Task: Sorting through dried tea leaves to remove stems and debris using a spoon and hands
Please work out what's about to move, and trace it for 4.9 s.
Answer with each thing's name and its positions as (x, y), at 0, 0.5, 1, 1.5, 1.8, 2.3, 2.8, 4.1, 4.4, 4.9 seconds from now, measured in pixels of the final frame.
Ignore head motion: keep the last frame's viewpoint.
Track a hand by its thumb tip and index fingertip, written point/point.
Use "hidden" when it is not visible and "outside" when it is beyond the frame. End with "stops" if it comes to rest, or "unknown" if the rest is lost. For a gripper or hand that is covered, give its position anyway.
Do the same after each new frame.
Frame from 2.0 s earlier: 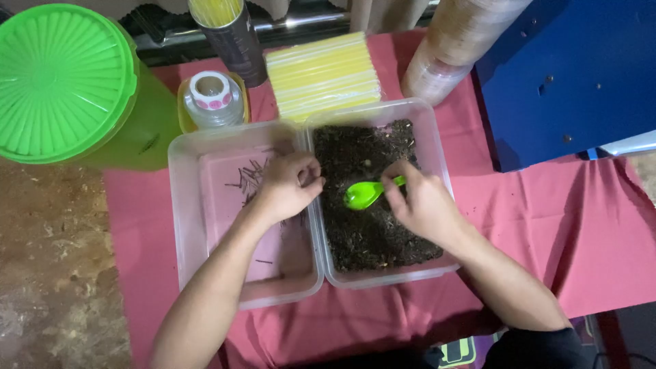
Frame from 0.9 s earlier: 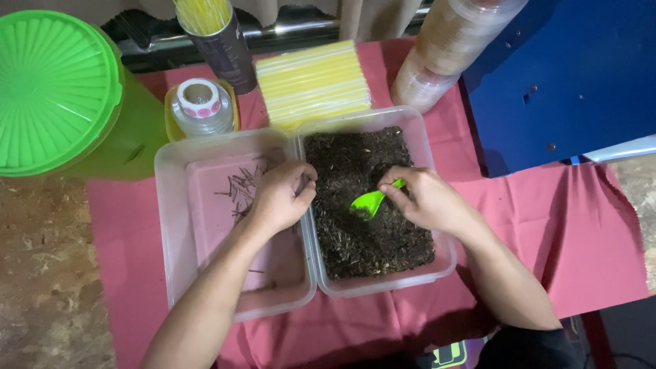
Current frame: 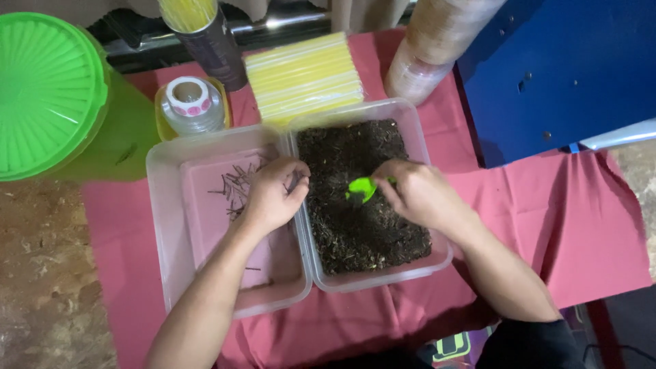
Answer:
green plastic spoon: (365, 187) (373, 180) (357, 187) (351, 199) (362, 191) (365, 204) (387, 204) (406, 209) (391, 212) (399, 184)
right hand: (378, 177)/(376, 179) (391, 181)/(378, 176) (375, 189)/(363, 185) (366, 200)/(354, 199) (381, 185)/(370, 185) (373, 195)/(373, 201) (391, 191)/(398, 196) (407, 193)/(414, 196) (389, 199)/(384, 193) (406, 172)/(414, 173)

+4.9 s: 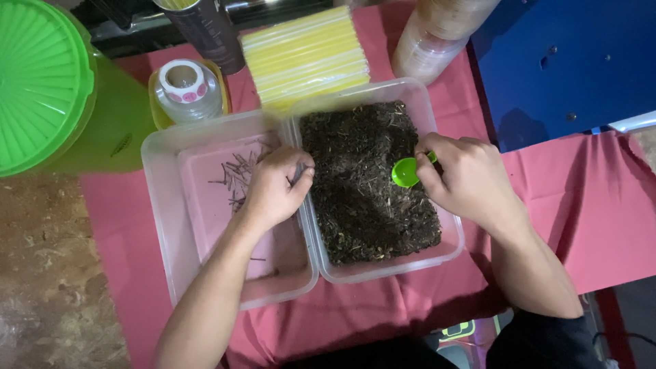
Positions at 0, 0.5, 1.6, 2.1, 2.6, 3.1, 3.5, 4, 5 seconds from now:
green plastic spoon: (409, 170) (393, 176) (390, 173) (361, 191) (363, 195) (383, 153) (367, 154) (377, 162) (370, 170)
left hand: (312, 170)/(313, 165) (313, 169)/(313, 166) (348, 184)/(346, 182) (336, 175)/(338, 176) (333, 176)/(335, 179) (330, 170)/(334, 166) (333, 173)/(335, 169) (331, 174)/(338, 169) (298, 186)/(294, 184)
right hand: (416, 157)/(424, 158) (401, 166)/(403, 161) (403, 164)/(400, 155) (374, 184)/(370, 188) (375, 181)/(372, 186) (397, 158)/(393, 152) (385, 157)/(380, 156) (392, 153)/(385, 149) (383, 159)/(379, 154)

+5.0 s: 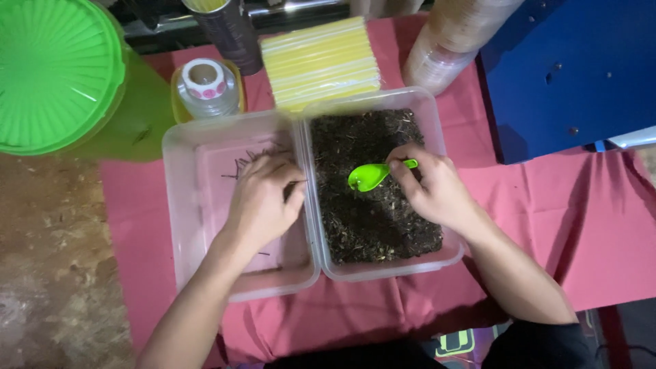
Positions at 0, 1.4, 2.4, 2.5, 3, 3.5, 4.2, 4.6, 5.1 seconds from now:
green plastic spoon: (376, 173) (383, 169) (385, 171) (388, 169) (412, 161) (419, 178) (411, 175) (396, 171) (417, 183)
left hand: (306, 184)/(302, 182) (347, 179)/(349, 175) (262, 193)/(258, 192) (267, 192)/(261, 192) (343, 187)/(336, 193) (351, 184)/(332, 193) stops
right hand: (389, 163)/(386, 158) (397, 164)/(394, 154) (399, 169)/(396, 165) (404, 166)/(401, 161) (422, 159)/(421, 155) (426, 174)/(428, 175) (421, 172)/(420, 169) (407, 172)/(404, 175) (432, 185)/(428, 189)

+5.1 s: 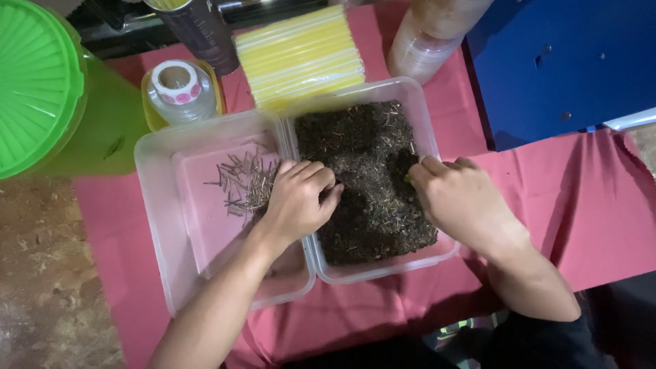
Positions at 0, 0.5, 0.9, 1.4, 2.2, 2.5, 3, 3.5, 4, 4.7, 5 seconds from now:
green plastic spoon: (408, 178) (393, 183) (412, 168) (404, 227) (380, 180) (388, 170) (381, 169) (392, 164) (414, 157) (419, 133) (404, 123)
left hand: (341, 187)/(325, 193) (340, 182)/(325, 190) (330, 175)/(331, 174) (327, 173)/(333, 170) (325, 173)/(332, 166) (325, 174)/(332, 170) (336, 198)/(339, 186) (338, 192)/(336, 189) (336, 187)/(334, 185) (336, 189)/(332, 187) (335, 183)/(332, 191)
right hand: (423, 179)/(420, 183) (399, 171)/(396, 170) (422, 170)/(430, 175) (389, 193)/(400, 200) (390, 174)/(380, 169) (393, 159)/(395, 165) (386, 160)/(390, 154) (399, 158)/(400, 154) (419, 145)/(419, 145) (426, 130)/(427, 123) (410, 133)/(414, 133)

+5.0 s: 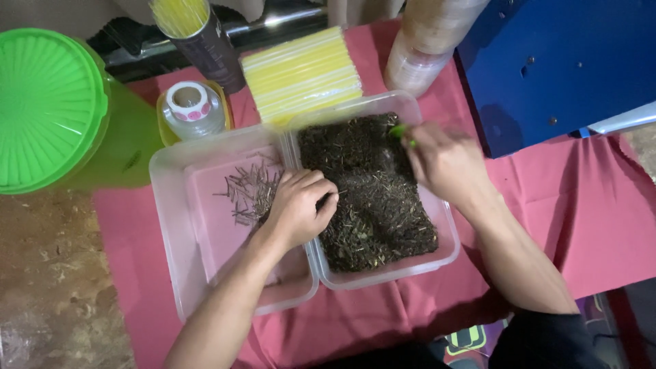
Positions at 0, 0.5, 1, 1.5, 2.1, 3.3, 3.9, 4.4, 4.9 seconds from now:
green plastic spoon: (401, 133) (398, 131) (400, 159) (403, 186) (391, 188) (388, 173) (399, 168) (401, 177) (400, 177)
right hand: (406, 143)/(410, 142) (403, 142)/(404, 142) (404, 156)/(405, 154) (410, 186)/(409, 184) (398, 171)/(395, 169) (400, 158)/(396, 156) (409, 153)/(408, 152) (405, 157)/(409, 156) (409, 154)/(410, 155)

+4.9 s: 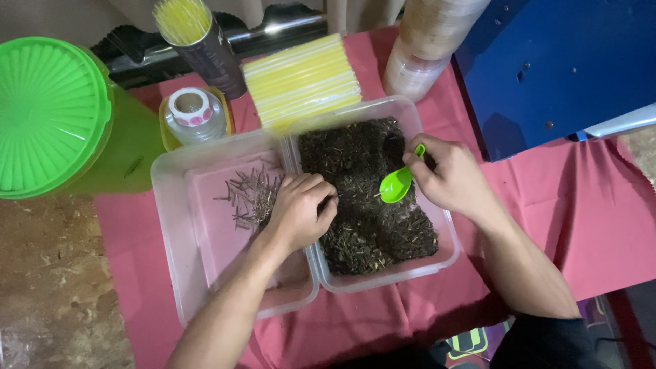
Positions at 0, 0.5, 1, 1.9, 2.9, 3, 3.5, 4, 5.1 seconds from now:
green plastic spoon: (400, 180) (394, 180) (385, 179) (364, 186) (356, 179) (356, 175) (401, 165) (405, 170) (406, 149)
left hand: (336, 198)/(332, 198) (335, 197)/(333, 199) (339, 194)/(334, 197) (305, 199)/(302, 204) (333, 187)/(321, 203) (332, 186)/(319, 201) (309, 176)/(318, 180) (262, 194)/(269, 188) (310, 190)/(300, 177)
right hand: (409, 157)/(409, 158) (403, 157)/(401, 158) (405, 153)/(398, 160) (385, 159)/(377, 165) (372, 157)/(364, 164) (374, 156)/(367, 162) (411, 144)/(414, 143) (414, 145)/(418, 146) (413, 136)/(409, 132)

